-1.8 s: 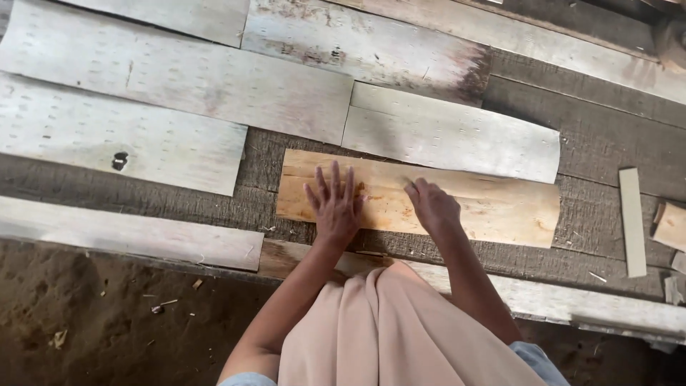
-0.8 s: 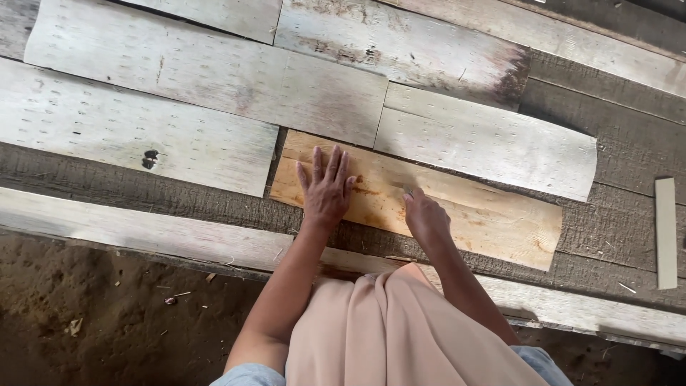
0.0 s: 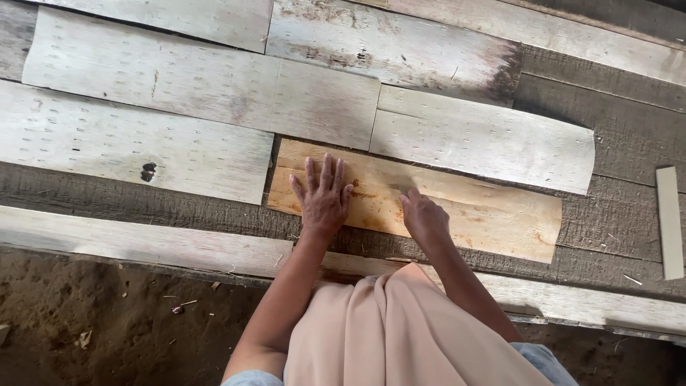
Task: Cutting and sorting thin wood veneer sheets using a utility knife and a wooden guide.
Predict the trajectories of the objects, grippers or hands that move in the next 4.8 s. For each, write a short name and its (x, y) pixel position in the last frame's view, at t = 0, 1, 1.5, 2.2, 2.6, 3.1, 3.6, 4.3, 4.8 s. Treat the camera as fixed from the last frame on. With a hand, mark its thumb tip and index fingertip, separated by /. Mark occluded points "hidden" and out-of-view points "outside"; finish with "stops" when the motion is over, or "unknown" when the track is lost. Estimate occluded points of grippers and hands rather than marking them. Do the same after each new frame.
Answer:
red utility knife: (405, 195) (404, 196) (402, 197) (406, 197) (405, 195) (403, 195) (418, 201) (471, 191) (503, 200)
left hand: (351, 186)/(342, 162) (349, 184)/(341, 160) (349, 184)/(342, 159) (355, 182)/(348, 157) (361, 177)/(353, 152) (359, 176)/(351, 149) (357, 176)/(345, 147) (397, 175)/(387, 148) (403, 193)/(417, 158)
right hand: (402, 197)/(407, 201) (402, 198)/(408, 204) (400, 199)/(406, 204) (404, 197)/(409, 204) (402, 199)/(409, 206) (400, 197)/(410, 204) (407, 205)/(416, 197) (459, 201)/(474, 178) (493, 205)/(504, 183)

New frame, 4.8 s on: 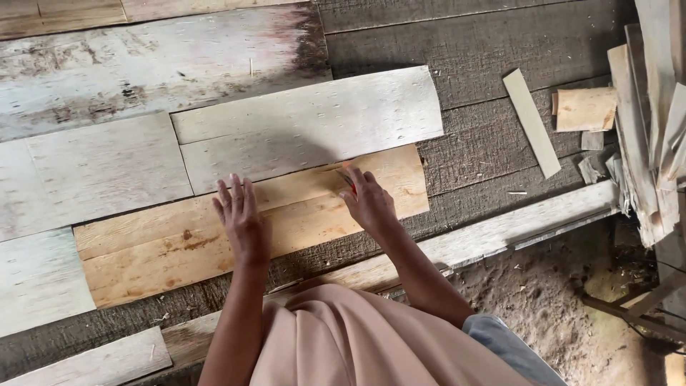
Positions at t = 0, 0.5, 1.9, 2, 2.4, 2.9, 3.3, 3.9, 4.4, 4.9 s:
long orange-tan veneer sheet: (257, 226) (249, 244) stops
long white veneer sheet: (311, 129) (311, 129) (311, 129) (311, 129) (305, 147) (308, 150) (305, 151) (298, 147) (282, 152) (288, 141)
red utility knife: (352, 187) (352, 193) (381, 181) (384, 178) (364, 149) (370, 150) (310, 145) (356, 166) (329, 126) (337, 138)
left hand: (253, 216)/(248, 179) (295, 191)/(277, 167) (299, 196)/(280, 171) (299, 195)/(279, 169) (308, 161)/(289, 136) (311, 166)/(287, 139) (318, 179)/(282, 139) (321, 171)/(281, 136) (316, 158)/(289, 132) (320, 156)/(282, 126)
right hand: (343, 196)/(348, 169) (345, 202)/(346, 176) (377, 188)/(382, 181) (380, 182)/(385, 178) (359, 154)/(358, 132) (361, 155)/(359, 136) (315, 150)/(318, 146) (365, 176)/(363, 172) (335, 131)/(336, 124) (351, 146)/(348, 145)

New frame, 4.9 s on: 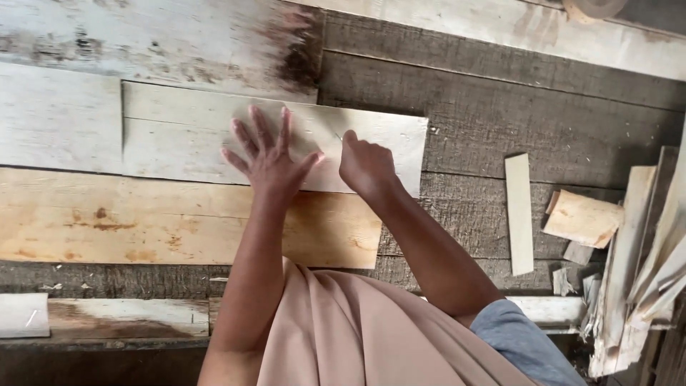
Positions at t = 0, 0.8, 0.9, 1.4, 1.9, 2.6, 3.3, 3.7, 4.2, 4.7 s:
long white veneer sheet: (273, 142) (300, 162) (304, 164) (340, 231) (340, 231) (340, 231) (291, 162) (292, 159) (294, 165) (297, 168)
red utility knife: (342, 140) (399, 159) (403, 158) (407, 226) (414, 251) (416, 228) (359, 145) (349, 140) (371, 175) (395, 201)
left hand: (316, 155)/(285, 108) (330, 152)/(297, 101) (330, 149)/(298, 101) (326, 224)/(310, 193) (336, 237)/(322, 205) (349, 189)/(337, 149) (341, 157)/(319, 119) stops
right hand: (354, 155)/(351, 152) (388, 168)/(396, 142) (390, 167)/(399, 142) (388, 227)/(402, 217) (391, 244)/(408, 227) (408, 219)/(411, 213) (361, 152)/(368, 151) (354, 150)/(359, 142) (380, 187)/(380, 176) (398, 209)/(402, 206)

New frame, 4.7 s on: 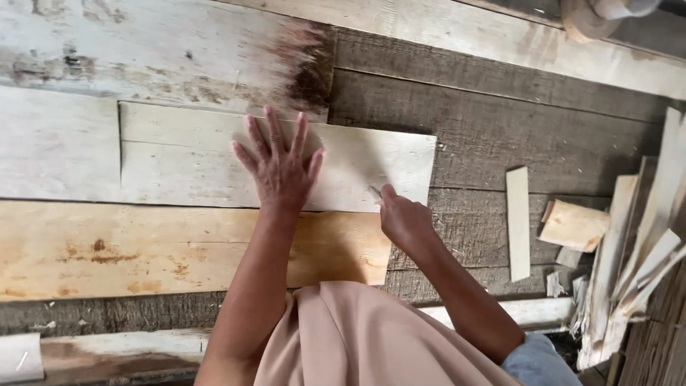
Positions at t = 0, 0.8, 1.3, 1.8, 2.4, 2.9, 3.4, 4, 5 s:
long orange-tan veneer sheet: (177, 250) (177, 250) (227, 229) (231, 222) (246, 208) (215, 206) (193, 200) (147, 177) (147, 177)
long white veneer sheet: (277, 163) (295, 159) (313, 140) stops
red utility knife: (378, 196) (406, 182) (421, 267) hidden hidden hidden (392, 308) (422, 249) (545, 273)
left hand: (321, 150)/(303, 113) (305, 148)/(298, 107) (328, 231)/(314, 200) (244, 236)/(212, 211) (224, 236)/(192, 211) (246, 233)/(219, 204) (298, 228)/(285, 195) (365, 255)/(376, 228) (498, 279)/(523, 263)
right hand: (382, 204)/(385, 201) (394, 185)/(399, 187) (402, 241)/(419, 230) (330, 258)/(327, 239) (289, 270)/(284, 234) (321, 268)/(322, 239) (336, 271)/(341, 239) (432, 224)/(419, 236) (532, 270)/(535, 260)

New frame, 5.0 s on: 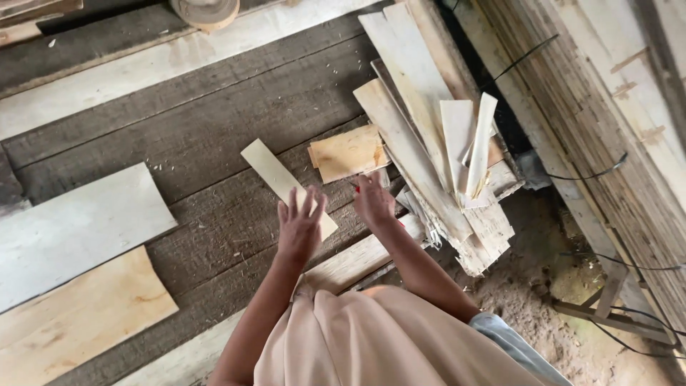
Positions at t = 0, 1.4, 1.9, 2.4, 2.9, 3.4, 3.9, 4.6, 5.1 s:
red utility knife: (358, 191) (433, 165) (426, 169) (424, 184) (409, 177) (406, 173) (416, 151) stops
bunch of tan and white veneer offcuts: (348, 153) (370, 157) (376, 185) (349, 174) (343, 190) (352, 186) (344, 186) (416, 176) (426, 182)
left hand: (315, 225)/(323, 198) (374, 173)/(360, 146) (377, 184)/(362, 177) (350, 174)/(336, 165) (338, 188)/(329, 187) (350, 180)/(341, 182) (339, 182)/(330, 184) (411, 177)/(399, 176) (421, 177)/(409, 179)
right hand: (357, 196)/(356, 185) (418, 170)/(422, 165) (410, 180)/(411, 171) (401, 190)/(399, 183) (400, 196)/(400, 188) (372, 165)/(379, 164) (392, 210)/(401, 193) (418, 175)/(424, 159) (465, 158)/(479, 132)

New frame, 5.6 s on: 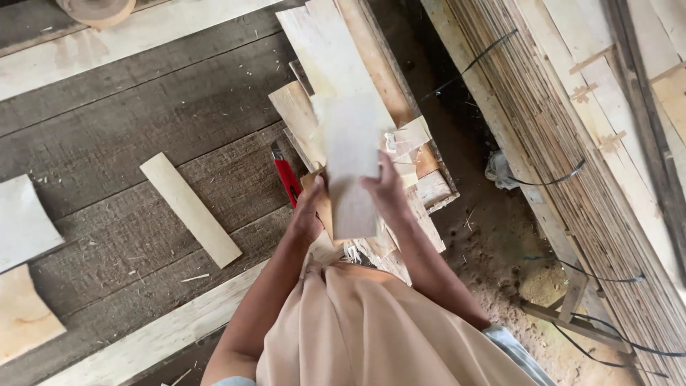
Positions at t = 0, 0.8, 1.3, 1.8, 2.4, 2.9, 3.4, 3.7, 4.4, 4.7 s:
bunch of tan and white veneer offcuts: (345, 172) (323, 166) (347, 169) (336, 160) (326, 156) (276, 137) (306, 155) (314, 155) (322, 151) (324, 159)
small square veneer scrap: hidden hidden (403, 137) (403, 137) (403, 137) (403, 137) (403, 137) (396, 139) (411, 138) (378, 147)
left hand: (322, 177)/(326, 175) (324, 179)/(315, 173) (334, 168)/(340, 170) (336, 178)/(327, 168) (329, 174)/(318, 166) (282, 158)/(272, 153) (308, 171)/(296, 165) (313, 173)/(303, 165) (327, 167)/(314, 161) (323, 176)/(313, 176)
right hand: (357, 181)/(370, 151) (403, 155)/(402, 138) (359, 166)/(366, 159) (410, 179)/(413, 165) (391, 163)/(397, 151) (381, 175)/(387, 156) (392, 157)/(387, 158) (400, 149)/(402, 147) (422, 149)/(427, 136) (403, 149)/(405, 134)

